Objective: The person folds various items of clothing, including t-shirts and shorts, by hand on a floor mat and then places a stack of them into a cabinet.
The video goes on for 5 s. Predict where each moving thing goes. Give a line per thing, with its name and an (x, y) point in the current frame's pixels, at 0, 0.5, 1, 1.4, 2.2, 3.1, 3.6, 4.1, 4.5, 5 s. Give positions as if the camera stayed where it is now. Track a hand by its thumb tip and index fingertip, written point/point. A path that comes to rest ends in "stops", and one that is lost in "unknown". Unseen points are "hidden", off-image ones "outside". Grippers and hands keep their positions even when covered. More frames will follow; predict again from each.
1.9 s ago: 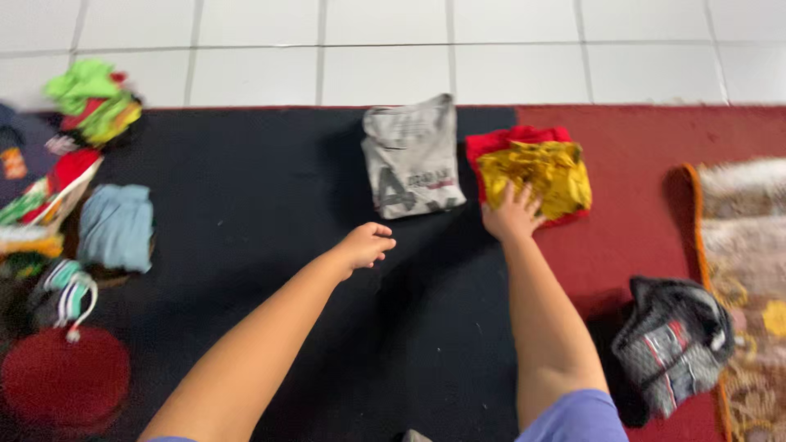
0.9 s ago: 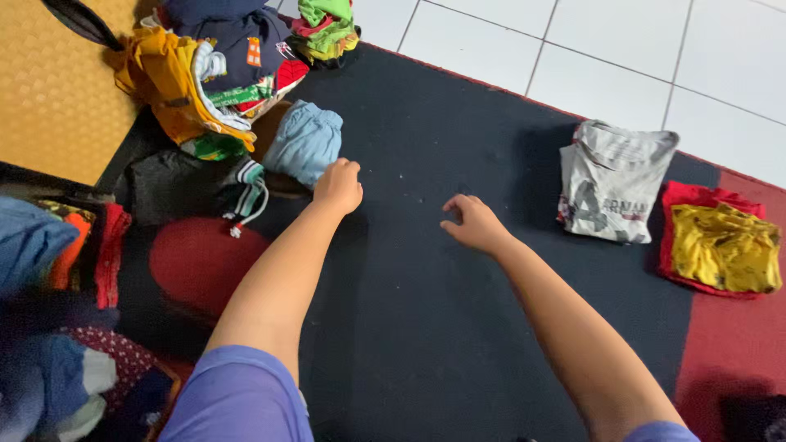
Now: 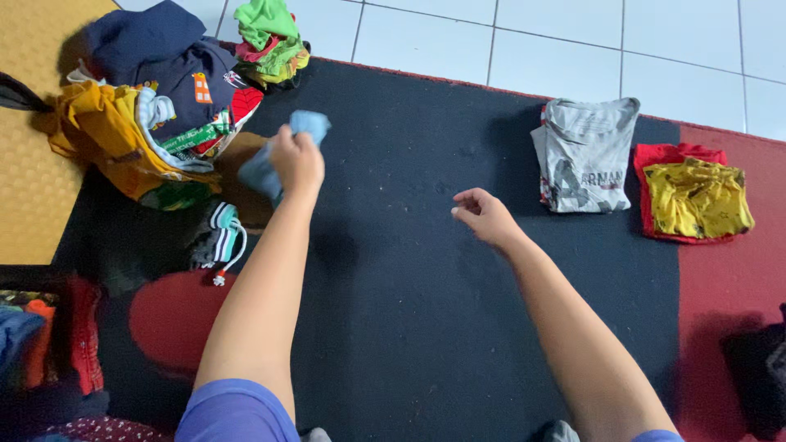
light blue pants: (280, 155) (451, 145) (466, 162) (451, 196) (433, 202) (444, 220) (441, 222) (452, 250) (448, 222) (448, 215)
left hand: (297, 133)/(290, 129) (400, 120)/(425, 114) (431, 134)/(446, 126) (335, 180)/(330, 166) (351, 179)/(345, 167) (331, 256)/(356, 257) (326, 259)/(349, 260) (320, 283)/(346, 281) (356, 229)/(354, 222) (354, 205)/(351, 200)
right hand: (453, 212)/(455, 203) (498, 200)/(529, 155) (538, 200)/(531, 203) (549, 171)/(549, 162) (521, 203)/(527, 195) (506, 238)/(500, 217) (540, 260)/(526, 247) (572, 309)/(570, 317) (544, 220)/(542, 226) (564, 187)/(569, 189)

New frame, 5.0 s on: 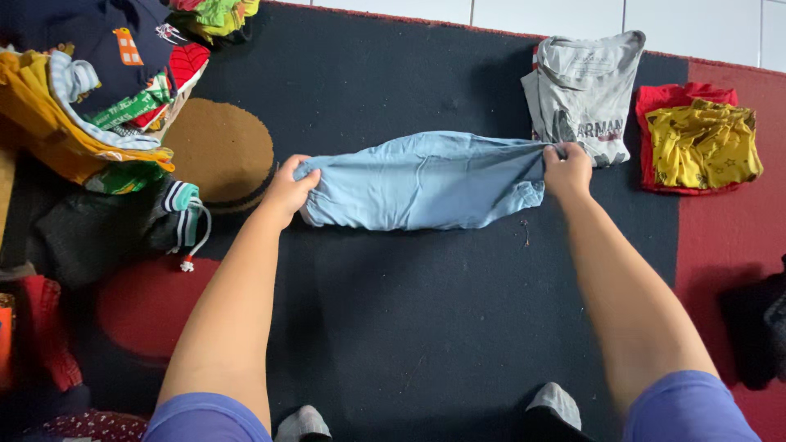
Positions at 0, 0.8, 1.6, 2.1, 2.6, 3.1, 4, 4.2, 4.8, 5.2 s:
light blue pants: (424, 182) (429, 189) (396, 226) (396, 214) (397, 216) (371, 218) (332, 216) (346, 206) (606, 225) (717, 154)
left hand: (321, 173)/(319, 167) (340, 208)/(342, 200) (316, 216)/(303, 208) (312, 197)/(299, 191) (384, 194)/(380, 195) (324, 175)/(318, 175) (325, 209)/(303, 209) (353, 197)/(355, 189) (533, 192)/(519, 189) (571, 191)/(559, 193)
right hand: (549, 149)/(555, 150) (511, 178)/(526, 180) (500, 193)/(509, 167) (502, 185)/(528, 173) (483, 198)/(499, 185) (430, 223)/(458, 204) (378, 243)/(373, 230) (429, 222)/(438, 206) (635, 223)/(613, 204) (738, 169)/(734, 148)

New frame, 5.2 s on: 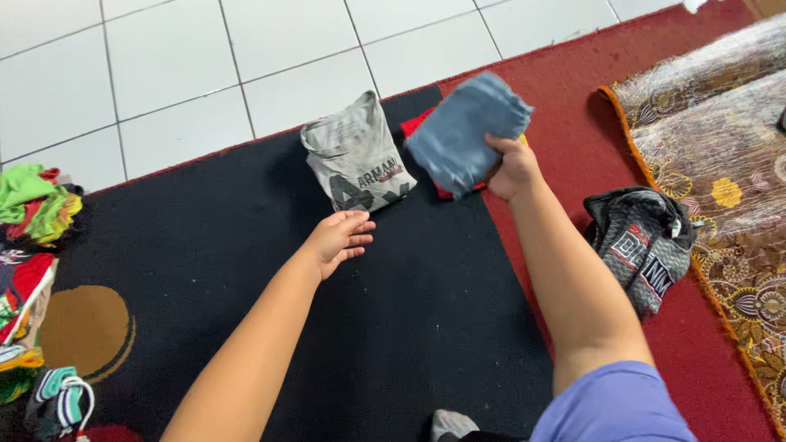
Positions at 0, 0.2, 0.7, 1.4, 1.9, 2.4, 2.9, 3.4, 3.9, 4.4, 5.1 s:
light blue pants: (469, 133) (480, 132) (486, 130) (500, 110) stops
dark gray shorts with teal waistband: (37, 408) (37, 408) (37, 408) (37, 408) (37, 408) (15, 393) (113, 269) (230, 252) (215, 240) (202, 247) (236, 267)
left hand: (364, 214)/(368, 216) (374, 210)/(378, 212) (344, 238)/(345, 241) (240, 311)/(231, 299) (106, 361)/(95, 346) (66, 330)/(64, 332) (67, 232)/(97, 221) (168, 234)/(191, 217) (170, 314)/(166, 306) (176, 316)/(179, 303) (218, 302)/(232, 300)
right hand: (490, 137)/(488, 120) (497, 146)/(501, 139) (453, 147)/(482, 115) (260, 246)/(252, 233) (203, 319)/(205, 306) (216, 314)/(221, 303) (229, 243)/(266, 209) (247, 198)/(247, 203) (285, 269)/(274, 229) (288, 273)/(286, 265) (248, 187)/(246, 174)

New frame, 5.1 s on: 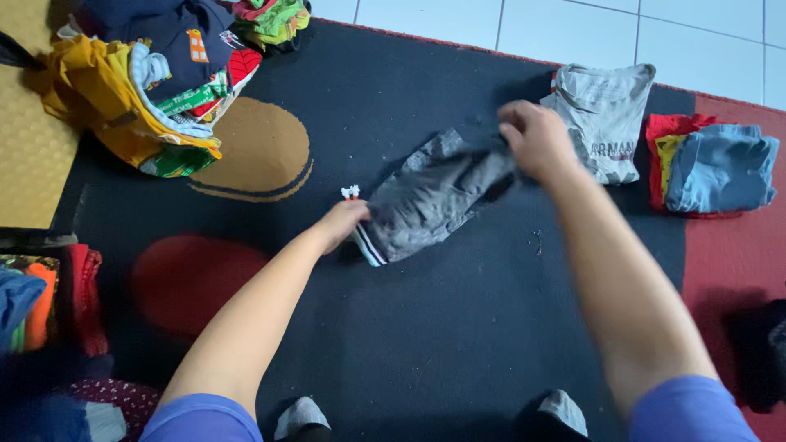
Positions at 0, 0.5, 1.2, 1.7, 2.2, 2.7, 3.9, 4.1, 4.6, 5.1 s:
dark gray shorts with teal waistband: (427, 196) (430, 191) (408, 193) (376, 219) (455, 230) (670, 203) (720, 175) (725, 175) (725, 175) hidden
left hand: (369, 216)/(375, 219) (394, 233)/(363, 217) (366, 204)/(347, 216) (338, 176)/(366, 205) (423, 223)/(444, 208) (521, 218)/(520, 202) (535, 245)/(526, 235) (516, 246)/(505, 233) (342, 203)/(332, 186) (157, 110)/(128, 91)
right hand: (502, 131)/(503, 118) (420, 236)/(423, 200) (449, 199)/(467, 192) (381, 281)/(378, 258) (473, 228)/(459, 197) (675, 212)/(673, 198) (638, 190)/(711, 164) (620, 197)/(689, 180) (439, 199)/(438, 167) (333, 199)/(330, 173)

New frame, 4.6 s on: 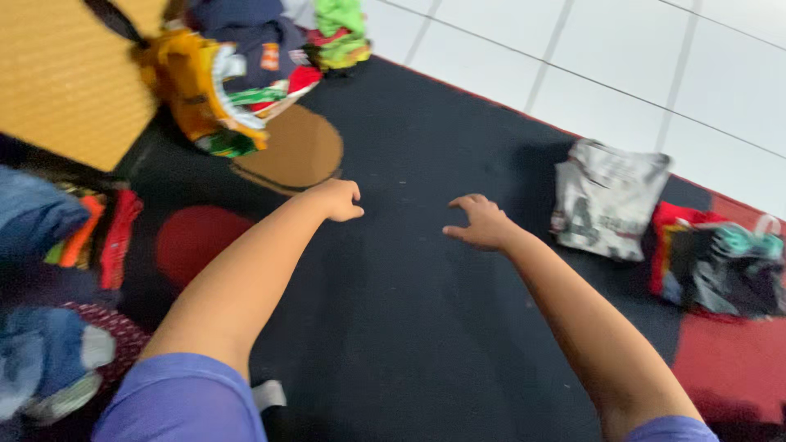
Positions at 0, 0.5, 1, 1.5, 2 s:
mustard yellow garment: (190, 86) (190, 86) (204, 87) (215, 90) (215, 90)
left hand: (359, 213)/(355, 196) (229, 96)/(212, 75) (207, 70)/(205, 68) (314, 127)/(302, 86) (300, 100)/(307, 68)
right hand: (446, 231)/(453, 203) (351, 206)/(355, 183) (357, 199)/(362, 179) (369, 200)/(384, 176) (353, 198)/(368, 163)

